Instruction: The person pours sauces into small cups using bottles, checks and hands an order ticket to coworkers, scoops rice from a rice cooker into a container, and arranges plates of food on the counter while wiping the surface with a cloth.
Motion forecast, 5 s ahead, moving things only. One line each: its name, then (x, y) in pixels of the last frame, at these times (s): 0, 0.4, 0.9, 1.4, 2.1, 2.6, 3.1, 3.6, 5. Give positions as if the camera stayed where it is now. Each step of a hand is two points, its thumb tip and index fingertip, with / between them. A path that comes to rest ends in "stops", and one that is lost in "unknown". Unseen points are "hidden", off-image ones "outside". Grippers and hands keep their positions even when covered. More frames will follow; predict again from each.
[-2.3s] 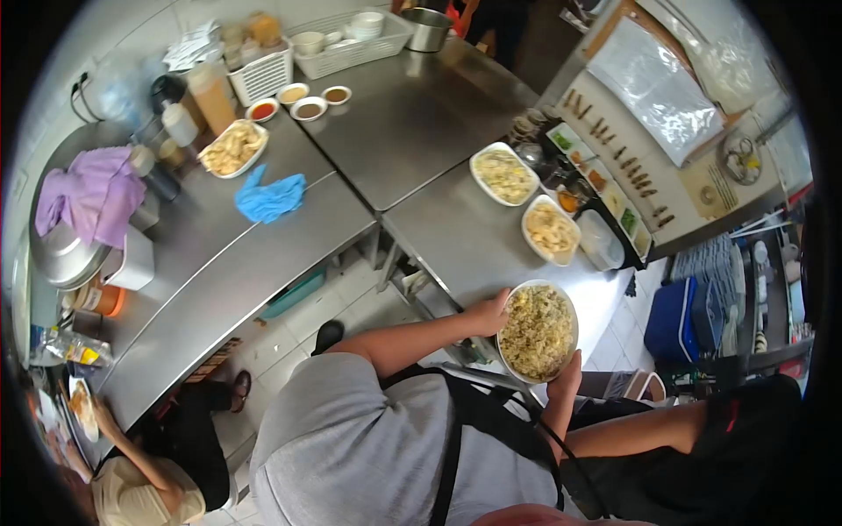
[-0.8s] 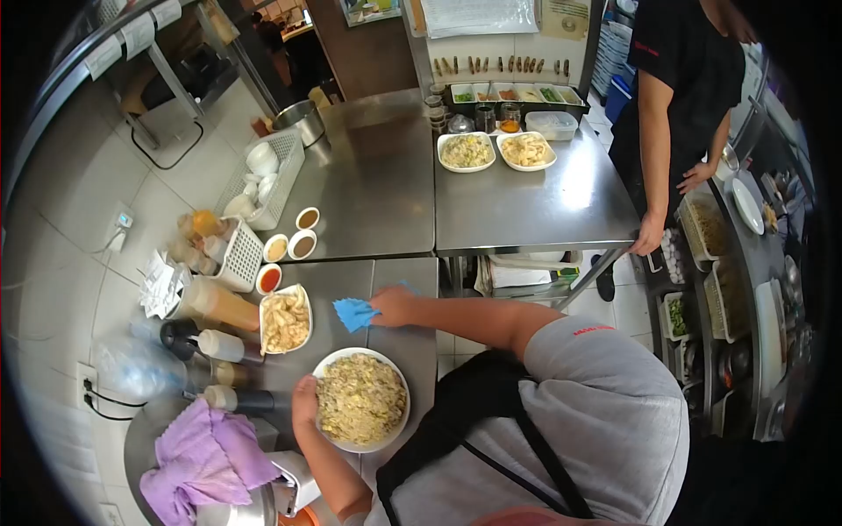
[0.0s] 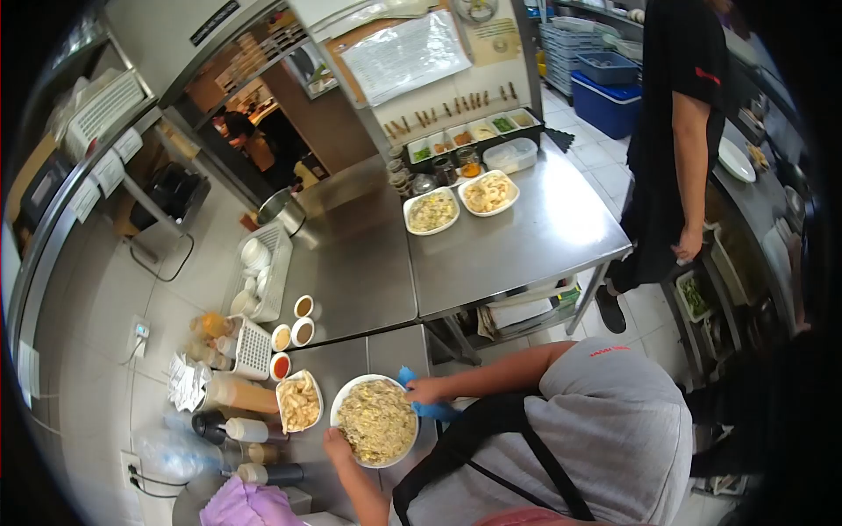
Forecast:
large round white bowl of fried rice: (375, 421) (373, 390) (372, 382) stops
blue cleaning cloth: (425, 404) (429, 421) (431, 392) (428, 395) (429, 410) stops
left hand: (333, 428)/(338, 425) (343, 417)/(347, 412) (334, 406)/(354, 403) (338, 411)/(351, 405) (350, 415)/(359, 411) stops
right hand: (403, 396)/(409, 400) (408, 409)/(407, 406) (407, 378)/(411, 378) (405, 381)/(409, 379) (403, 394)/(400, 380) stops

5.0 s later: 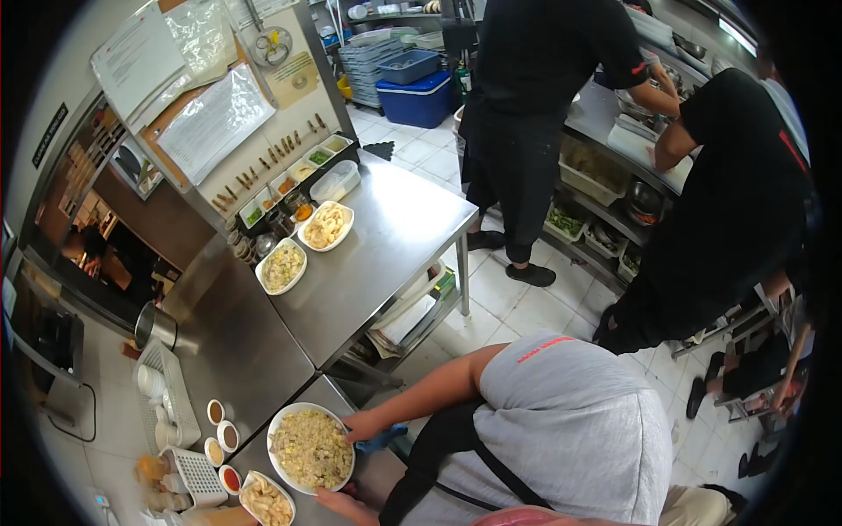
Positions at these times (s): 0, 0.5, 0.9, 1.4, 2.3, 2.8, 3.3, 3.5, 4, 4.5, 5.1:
large round white bowl of fried rice: (311, 448) (316, 458) (313, 461) (318, 469) (334, 507) (331, 513) (340, 510) (336, 520) stops
blue cleaning cloth: (379, 439) (342, 385) (312, 407) (296, 424) (319, 453) (336, 460) (299, 444) (320, 449) (299, 450) stops
left hand: (313, 487)/(318, 482) (323, 495)/(317, 489) (327, 498)/(314, 498) (355, 503)/(348, 511) outside outside outside outside outside outside/(406, 513) (379, 510)/(405, 502)
right hand: (345, 443)/(335, 434) (324, 385)/(324, 381) (286, 419)/(285, 420) (285, 439)/(287, 443) (294, 472)/(298, 474) (307, 468)/(313, 468) (286, 446)/(280, 442) (315, 448)/(298, 449) (291, 453)/(281, 460) (286, 432)/(260, 428) (437, 381)/(422, 372)

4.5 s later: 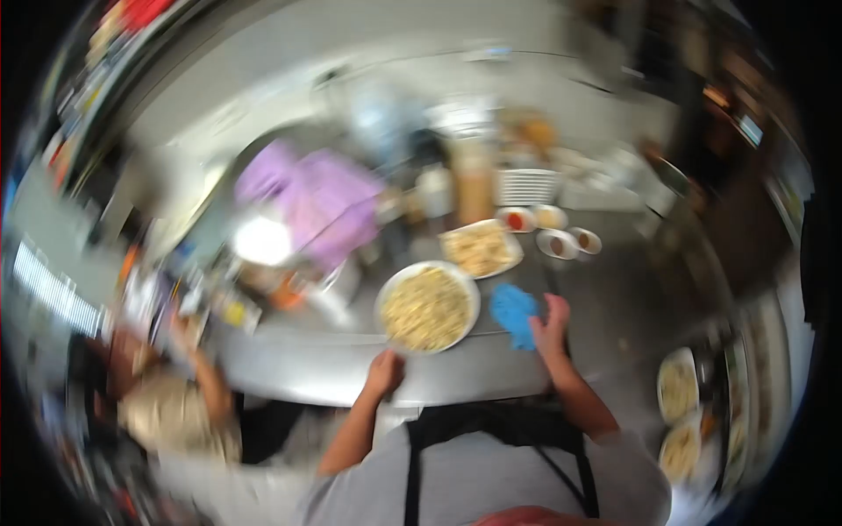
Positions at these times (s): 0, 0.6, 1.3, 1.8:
left hand: (391, 349)/(399, 364) (416, 352)/(408, 374) (445, 391)/(448, 377) (454, 389)/(450, 369)
right hand: (533, 320)/(549, 296) (482, 462)/(500, 456) (474, 506)/(484, 503) outside

